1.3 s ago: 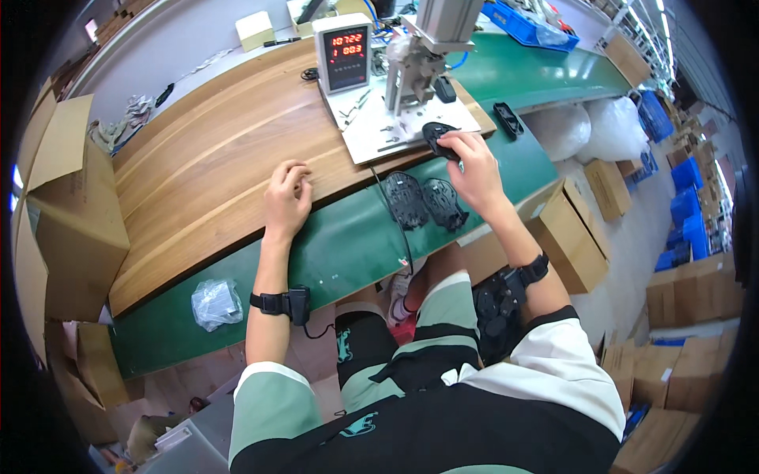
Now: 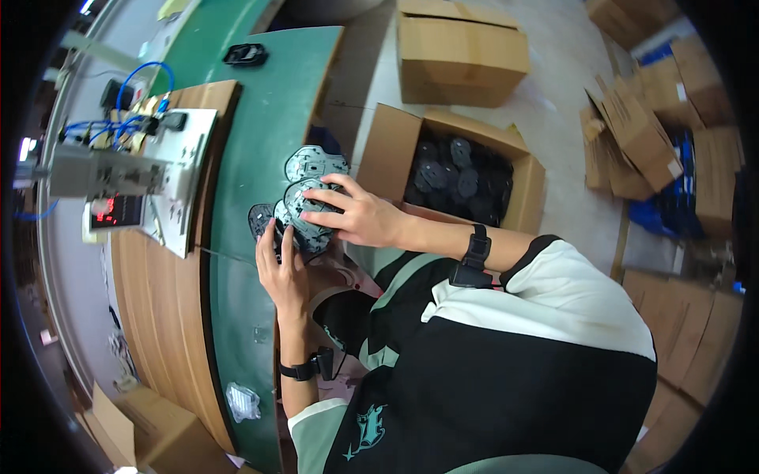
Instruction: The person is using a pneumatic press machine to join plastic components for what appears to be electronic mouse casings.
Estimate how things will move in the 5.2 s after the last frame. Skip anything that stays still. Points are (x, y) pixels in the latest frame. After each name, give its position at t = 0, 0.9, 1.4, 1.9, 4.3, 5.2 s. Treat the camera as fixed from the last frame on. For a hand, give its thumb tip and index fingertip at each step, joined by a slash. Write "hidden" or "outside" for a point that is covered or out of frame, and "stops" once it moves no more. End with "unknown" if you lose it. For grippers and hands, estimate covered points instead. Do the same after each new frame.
left hand: (292, 249)/(287, 225) (450, 197)/(460, 182) (361, 263)/(370, 262) (283, 349)/(289, 343) unknown
right hand: (337, 231)/(306, 218) (485, 180)/(495, 172) (463, 230)/(462, 227) (391, 233)/(384, 234) unknown

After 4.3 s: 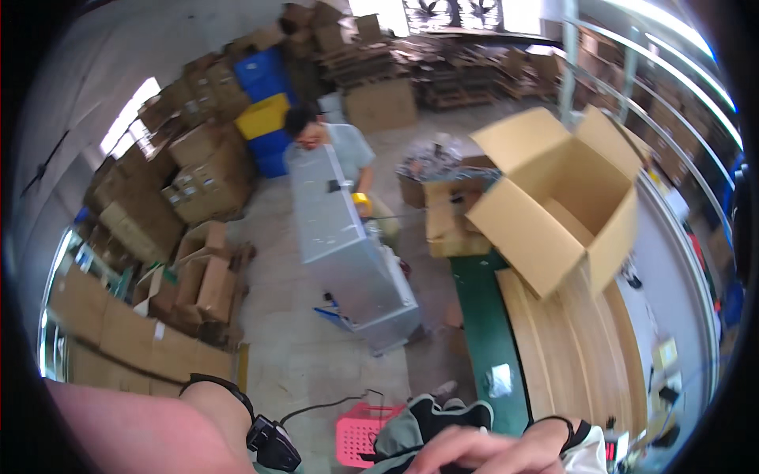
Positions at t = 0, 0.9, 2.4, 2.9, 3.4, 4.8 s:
right hand: outside (131, 384)/(128, 393) unknown

